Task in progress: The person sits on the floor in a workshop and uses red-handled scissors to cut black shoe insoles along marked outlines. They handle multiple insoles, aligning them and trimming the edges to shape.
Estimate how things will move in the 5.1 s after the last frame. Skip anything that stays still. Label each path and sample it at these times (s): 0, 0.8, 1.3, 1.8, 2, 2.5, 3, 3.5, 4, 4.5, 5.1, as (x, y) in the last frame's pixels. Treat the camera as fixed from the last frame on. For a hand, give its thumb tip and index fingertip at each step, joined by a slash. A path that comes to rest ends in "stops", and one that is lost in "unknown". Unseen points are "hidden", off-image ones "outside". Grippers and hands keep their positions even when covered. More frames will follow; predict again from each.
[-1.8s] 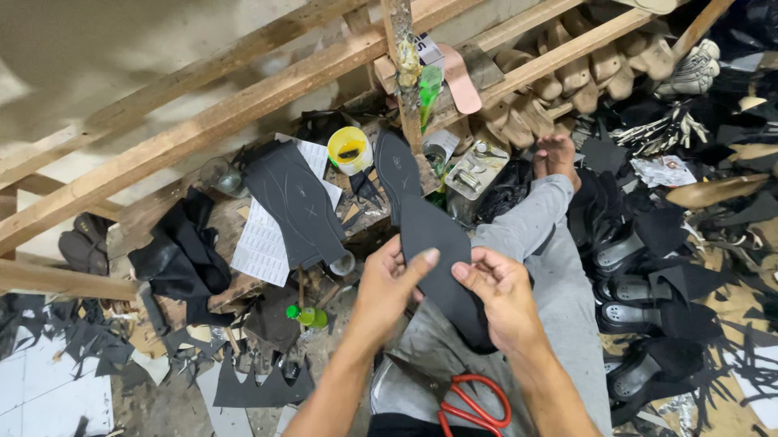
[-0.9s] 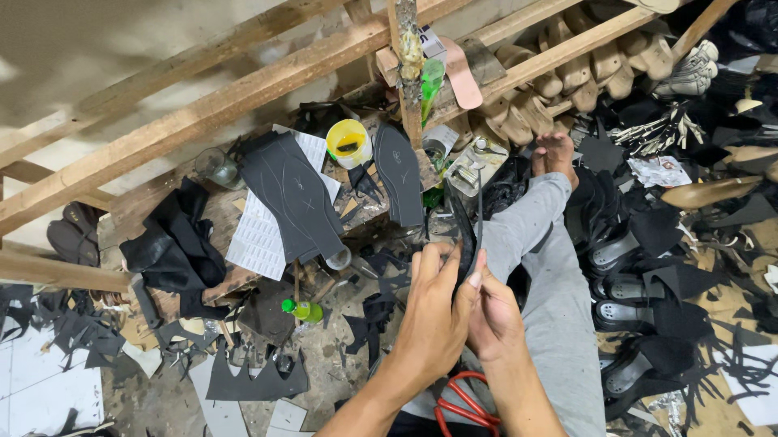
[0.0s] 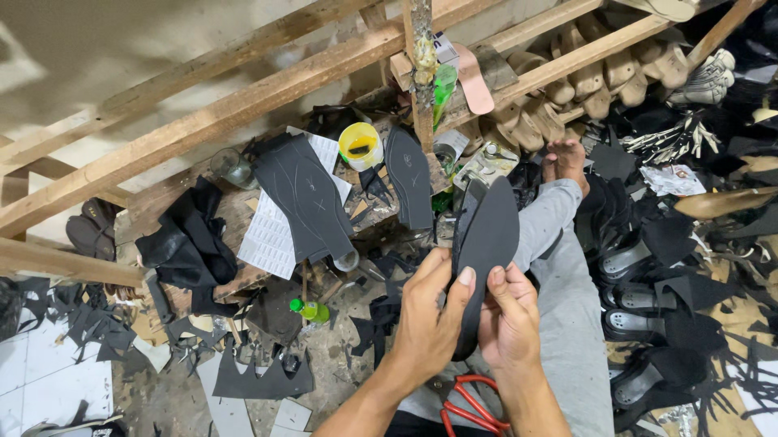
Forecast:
flat black insole cutout: (484, 255) (466, 278) (467, 278) (466, 270) (454, 253) (453, 247) (465, 228) (463, 226) (466, 227) (466, 239) (479, 265)
black pointed shoe: (466, 249) hidden hidden (472, 288) (460, 268) (459, 262) (469, 247) (467, 244) (469, 245) (469, 256) (477, 277)
left hand: (469, 271)/(478, 260) (462, 261)/(472, 258) (462, 260)/(472, 257) (459, 239)/(468, 243) (440, 216)/(450, 224) (439, 203)/(448, 210) (475, 264)/(476, 257) (469, 261)/(469, 253) (472, 265)/(471, 260) (473, 273)/(473, 267) (471, 256)/(473, 243)
right hand: (498, 271)/(486, 253) (476, 302)/(482, 283) (477, 302)/(482, 286) (480, 289)/(489, 262) (467, 298)/(471, 278) (467, 295)/(470, 287) (477, 285)/(483, 279) (523, 268)/(483, 269) (512, 275)/(479, 271) (484, 292)/(481, 273) (484, 314)/(482, 290)

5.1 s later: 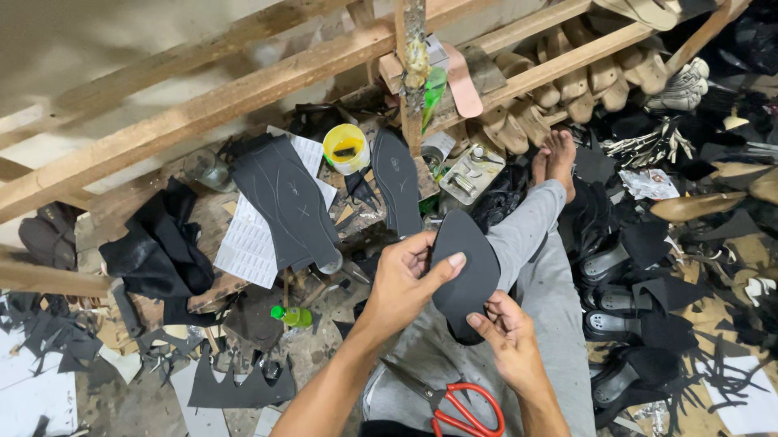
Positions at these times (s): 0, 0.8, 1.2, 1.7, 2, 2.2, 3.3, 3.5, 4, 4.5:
flat black insole cutout: (466, 269) (464, 277) (489, 303) (498, 318) (488, 313) (484, 308) (464, 278) (464, 275) (515, 275) (560, 267)
black pointed shoe: (463, 282) (471, 275) (521, 290) (505, 303) (494, 298) (489, 293) (463, 267) (461, 266) (448, 268) (472, 339)
left hand: (459, 262)/(461, 248) (451, 268)/(438, 210) (441, 299)/(439, 282) (482, 373)/(488, 347) (475, 364)/(479, 337) (475, 356)/(478, 330) (464, 329)/(465, 306) (467, 325)/(469, 301) (449, 299)/(459, 288) (435, 325)/(443, 311)
right hand: (470, 317)/(468, 293) (496, 319)/(506, 289) (552, 296)/(576, 272) (518, 268)/(538, 243) (493, 249)/(511, 227) (487, 241)/(499, 221) (492, 269)/(494, 266) (485, 280)/(492, 280) (552, 273)/(553, 271) (595, 273)/(595, 271)

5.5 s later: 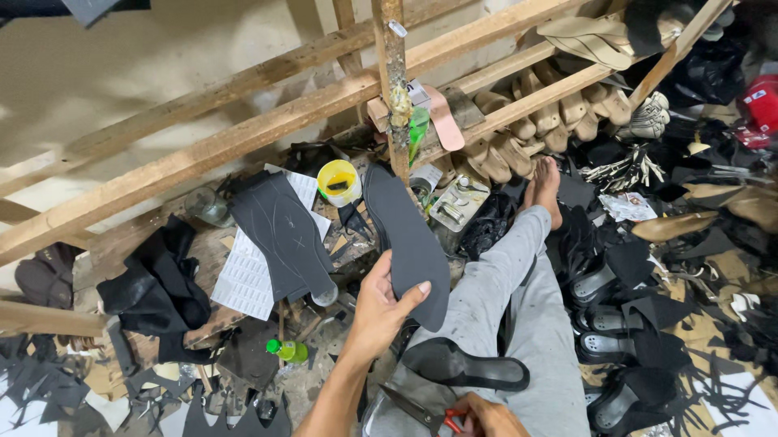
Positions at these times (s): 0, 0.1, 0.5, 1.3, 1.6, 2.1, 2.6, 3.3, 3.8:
flat black insole cutout: (413, 252) (412, 253) (412, 276) (410, 320) (397, 307) (389, 263) (386, 222) stops
red-handled scissors: (442, 420) (442, 419) (483, 422) (574, 341) (566, 329) (572, 336) stops
left hand: (427, 287)/(419, 251) (426, 286)/(419, 252) (421, 299)/(418, 272) (417, 323)/(410, 308) (400, 319)/(398, 303) (389, 274)/(384, 255) (374, 235)/(381, 215) (408, 267)/(366, 232) (404, 257)/(368, 228)
right hand: (458, 410)/(443, 397) (460, 414)/(445, 399) (482, 420)/(473, 398) (550, 344)/(555, 333) (547, 330)/(552, 321) (552, 324)/(555, 323) stops

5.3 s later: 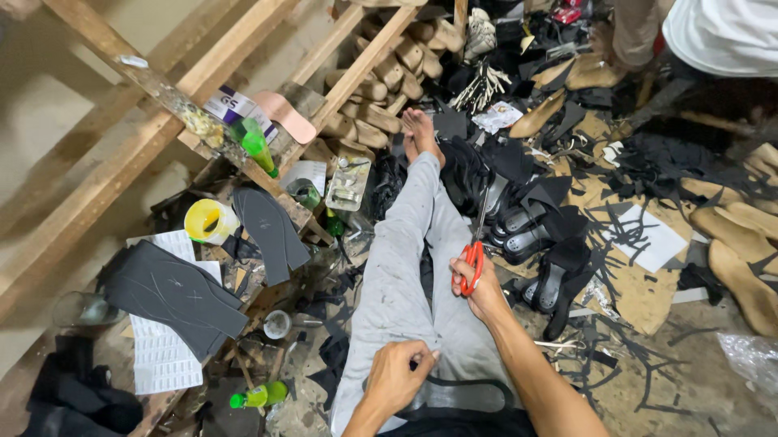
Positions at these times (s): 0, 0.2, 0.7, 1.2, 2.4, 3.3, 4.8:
black pointed shoe: (452, 395) (460, 397) (412, 388) (409, 348) (379, 308) (355, 287) (357, 279)
red-handled scissors: (475, 246) (474, 248) (478, 249) (487, 252) stops
left hand: (439, 353)/(423, 363) (444, 353)/(432, 359) (399, 406)/(394, 375) (406, 338)/(411, 335) (341, 297)/(381, 281) (318, 280)/(362, 260) (330, 280)/(369, 265)
right hand: (447, 252)/(459, 250) (449, 248)/(458, 245) (452, 249)/(459, 245) (461, 252)/(467, 252) (468, 262)/(473, 262) stops

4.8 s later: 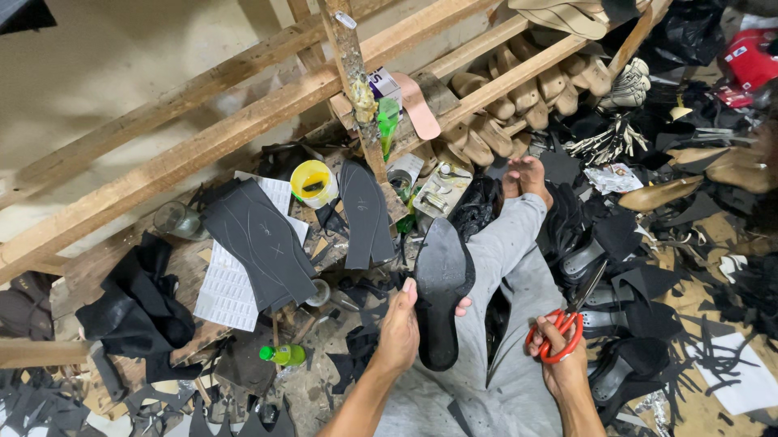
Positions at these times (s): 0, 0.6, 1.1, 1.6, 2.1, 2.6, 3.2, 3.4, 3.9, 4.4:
black pointed shoe: (440, 291) (447, 307) (449, 312) (455, 290) (459, 298) (449, 311) (437, 323) (439, 315) (443, 304) (444, 292)
left hand: (409, 280)/(450, 280) (408, 271)/(462, 275) (419, 281)/(470, 290) (449, 308)/(463, 278) (438, 312)/(475, 299) (405, 297)/(473, 308) (396, 290)/(457, 299) (405, 294)/(451, 297) (442, 307)/(445, 287) (422, 292)/(435, 267)

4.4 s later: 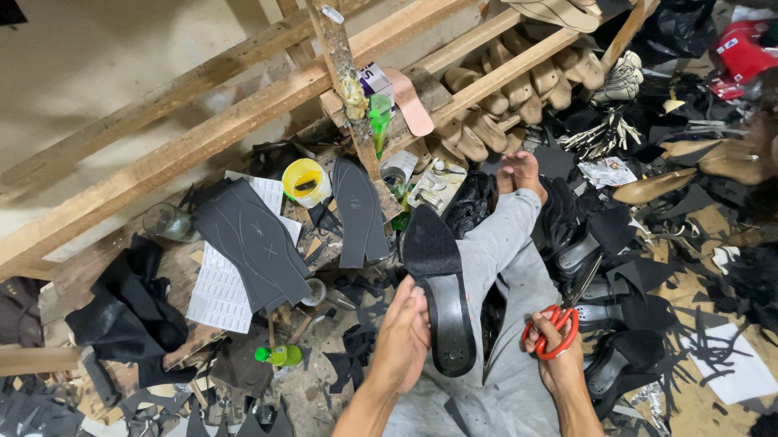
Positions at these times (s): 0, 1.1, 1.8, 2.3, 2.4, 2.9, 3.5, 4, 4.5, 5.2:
black pointed shoe: (440, 289) (441, 289) (442, 290) (442, 291) (442, 291) (408, 304) (418, 289) (422, 291) (426, 295) (426, 287)
red-handled scissors: (564, 313) (565, 314) (565, 315) (565, 316) (565, 316) (564, 314) (565, 314) (565, 315) (568, 308) (548, 319)
left hand: (417, 290)/(430, 265) (396, 280)/(432, 264) (397, 279)/(435, 264) (397, 280)/(436, 267) (397, 279)/(438, 267) (400, 279)/(423, 292) (382, 276)/(431, 269) (388, 279)/(435, 273) (391, 283)/(435, 276) (395, 284)/(434, 277)
right hand: (538, 310)/(542, 312) (538, 311)/(542, 313) (537, 312)/(541, 316) (538, 314)/(542, 317) (538, 314)/(543, 316) (537, 312)/(542, 315) (536, 311)/(542, 314) (537, 313)/(542, 315) (537, 305)/(541, 308) (519, 335)/(525, 329)

